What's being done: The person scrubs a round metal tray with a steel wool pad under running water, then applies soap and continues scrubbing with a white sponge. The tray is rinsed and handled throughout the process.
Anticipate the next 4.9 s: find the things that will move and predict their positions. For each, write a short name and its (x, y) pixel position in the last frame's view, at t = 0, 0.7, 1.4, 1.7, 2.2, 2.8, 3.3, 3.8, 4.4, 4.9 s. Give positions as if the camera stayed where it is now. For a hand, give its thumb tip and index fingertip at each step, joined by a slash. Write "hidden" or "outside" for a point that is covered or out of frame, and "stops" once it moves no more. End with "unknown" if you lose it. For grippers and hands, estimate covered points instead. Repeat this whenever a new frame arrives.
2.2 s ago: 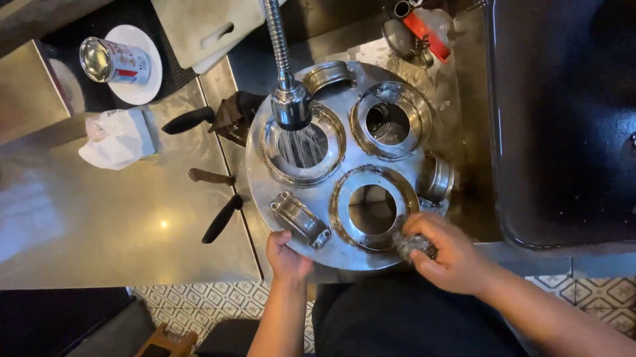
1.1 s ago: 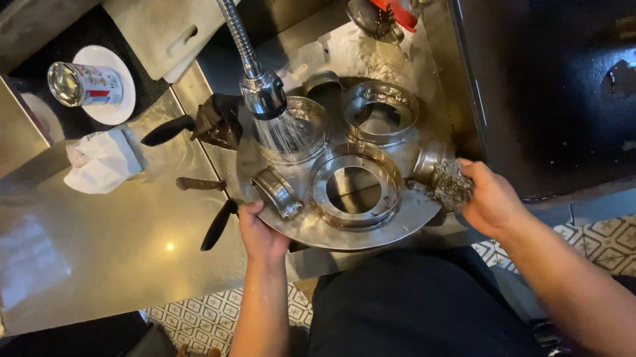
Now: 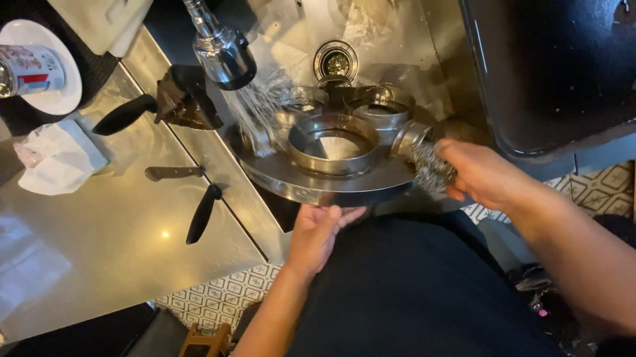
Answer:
round metal tray with ring openings: (328, 147) (275, 135) (235, 114) (209, 109) (228, 106) (220, 98) (247, 102) (247, 103) (238, 102) (238, 103)
steel wool pad: (431, 167) (351, 167) (291, 149) (278, 131) (260, 147) (270, 152) (266, 148) (268, 159) (265, 161) (264, 155)
left hand: (338, 207)/(341, 185) (303, 191)/(292, 173) (263, 147)/(242, 140) (230, 152)/(179, 112) (251, 163)/(221, 137) (238, 159)/(205, 137) (262, 174)/(233, 143) (263, 174)/(238, 144) (253, 170)/(225, 137) (254, 168)/(228, 134)
right hand: (439, 151)/(432, 166) (346, 169)/(340, 158) (284, 153)/(278, 138) (270, 138)/(262, 123) (263, 146)/(249, 143) (275, 150)/(261, 151) (263, 146)/(264, 147) (268, 159)/(267, 159) (265, 163)/(262, 163) (259, 155)/(256, 154)

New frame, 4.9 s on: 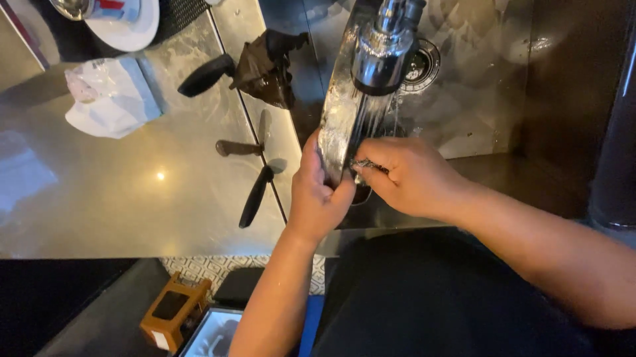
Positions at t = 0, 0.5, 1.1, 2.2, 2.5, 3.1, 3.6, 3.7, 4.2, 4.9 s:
round metal tray with ring openings: (351, 101) (355, 100) (352, 90) (376, 65) (401, 70) (412, 70) (396, 71) (394, 69) (377, 75) (347, 78)
steel wool pad: (366, 167) (368, 147) (367, 141) (448, 151) (459, 142) (473, 142) (423, 178) (425, 178) (435, 159) (410, 142)
left hand: (347, 175)/(328, 131) (343, 168)/(325, 123) (349, 155)/(325, 107) (359, 137)/(340, 107) (371, 156)/(356, 133) (381, 150)/(367, 121) (371, 148)/(357, 126) (371, 148)/(355, 130) (360, 143)/(346, 118) (335, 143)/(326, 113)
right hand: (361, 166)/(356, 163) (371, 149)/(371, 149) (368, 143)/(358, 129) (439, 151)/(440, 151) (450, 139)/(450, 139) (463, 145)/(460, 138) (417, 185)/(391, 143) (420, 187)/(393, 143) (429, 162)/(419, 149) (395, 136)/(396, 134)

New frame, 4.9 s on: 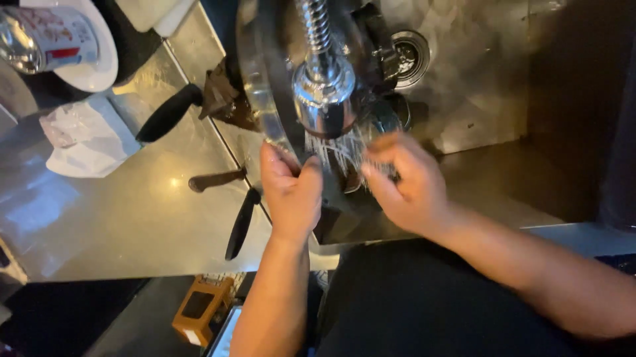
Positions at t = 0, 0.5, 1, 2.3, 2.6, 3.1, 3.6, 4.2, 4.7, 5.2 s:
round metal tray with ring openings: (313, 99) (314, 114) (326, 186) (399, 231) (399, 218) (398, 182) (392, 175) (392, 171) (342, 167) (349, 168)
steel wool pad: (383, 169) (443, 123) (459, 152) (512, 154) (513, 153) (517, 136) (503, 142) (406, 197) (382, 202) (383, 191)
left hand: (309, 169)/(295, 139) (304, 177)/(284, 151) (284, 264)/(253, 235) (331, 333)/(323, 295) (353, 335)/(341, 294) (346, 265)/(334, 243) (349, 241)/(339, 236) (373, 224)/(352, 215) (366, 215)/(345, 215) (357, 231)/(356, 206)
right hand: (366, 164)/(367, 160) (448, 123)/(446, 123) (474, 179)/(472, 176) (541, 195)/(541, 183) (536, 184)/(535, 172) (537, 163)/(537, 146) (511, 171)/(515, 151) (444, 236)/(443, 237) (407, 233)/(401, 230) (403, 272)/(408, 244)

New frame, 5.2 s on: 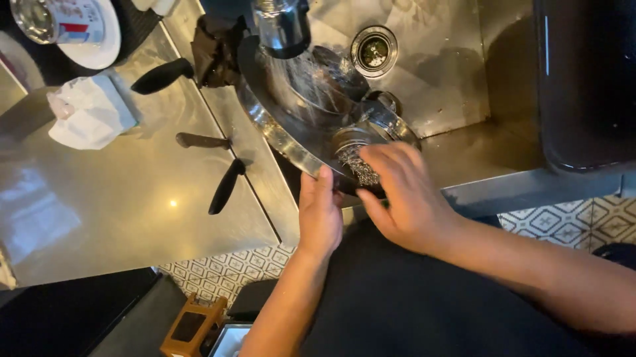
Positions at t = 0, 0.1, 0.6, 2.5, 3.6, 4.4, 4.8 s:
round metal tray with ring openings: (318, 114) (319, 117) (322, 117) (301, 118) (264, 153) (277, 164) (273, 130)
steel wool pad: (360, 165) (363, 168) hidden (433, 97) stops
white soapy sponge: hidden hidden hidden hidden (312, 199) (300, 183) (282, 156)
left hand: (326, 170)/(326, 153) (328, 170)/(329, 153) (327, 175)/(327, 158) (325, 179)/(302, 176) (322, 192)/(300, 176) (298, 183)/(290, 175) (296, 173)/(277, 158)
right hand: (361, 190)/(360, 153) (367, 212)/(360, 168) (346, 212)/(347, 170) outside (324, 203)/(287, 176) (293, 198)/(275, 161) (347, 16)/outside

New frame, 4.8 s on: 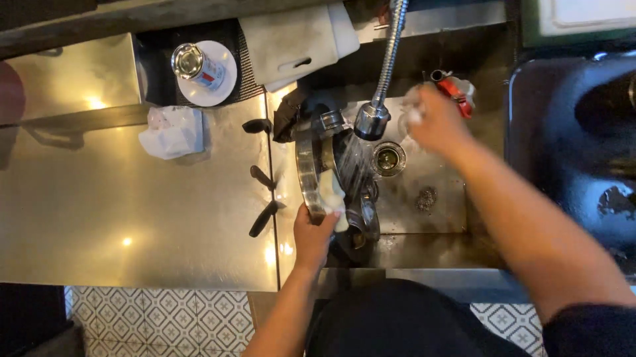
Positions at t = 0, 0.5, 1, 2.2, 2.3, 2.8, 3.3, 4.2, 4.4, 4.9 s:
white soapy sponge: (333, 198) (335, 196) (354, 213) (342, 199) (342, 200) (357, 205) (359, 196) (357, 199) (362, 219) (372, 220)
left hand: (343, 212)/(326, 200) (341, 211)/(332, 197) (352, 219)/(343, 202) (307, 198)/(317, 206) (304, 200)/(315, 208) (329, 209)/(315, 200) (325, 209)/(307, 200) (323, 210)/(291, 200) (319, 209)/(289, 200) (348, 245)/(337, 240)
right hand: (404, 127)/(410, 111) (396, 25)/(399, 22) (357, 216)/(357, 196) (358, 205)/(338, 195) (361, 208)/(342, 194) (363, 210)/(358, 214) (363, 208)/(359, 195) (360, 204)/(356, 200) (358, 229)/(354, 228) (369, 235)/(369, 225)

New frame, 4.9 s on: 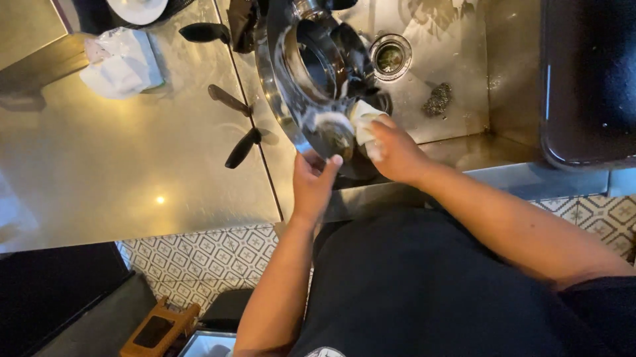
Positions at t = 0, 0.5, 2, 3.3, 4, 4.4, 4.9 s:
round metal tray with ring openings: (313, 87) (317, 94) (329, 89) (341, 89) (316, 58) (329, 74) (335, 79)
white soapy sponge: (366, 126) (376, 152) (351, 112) (374, 161) (333, 130) (350, 147) (339, 147)
left hand: (336, 158)/(324, 155) (312, 140)/(317, 130) (335, 139)/(334, 124) (297, 71)/(310, 93) (289, 100)/(302, 116) (284, 96)/(301, 107) (314, 145)/(321, 138)
right hand: (364, 145)/(363, 132) (383, 157)/(379, 142) (337, 140)/(341, 113) (377, 180)/(370, 150) (338, 137)/(327, 128) (351, 158)/(343, 146) (337, 168)/(329, 141)

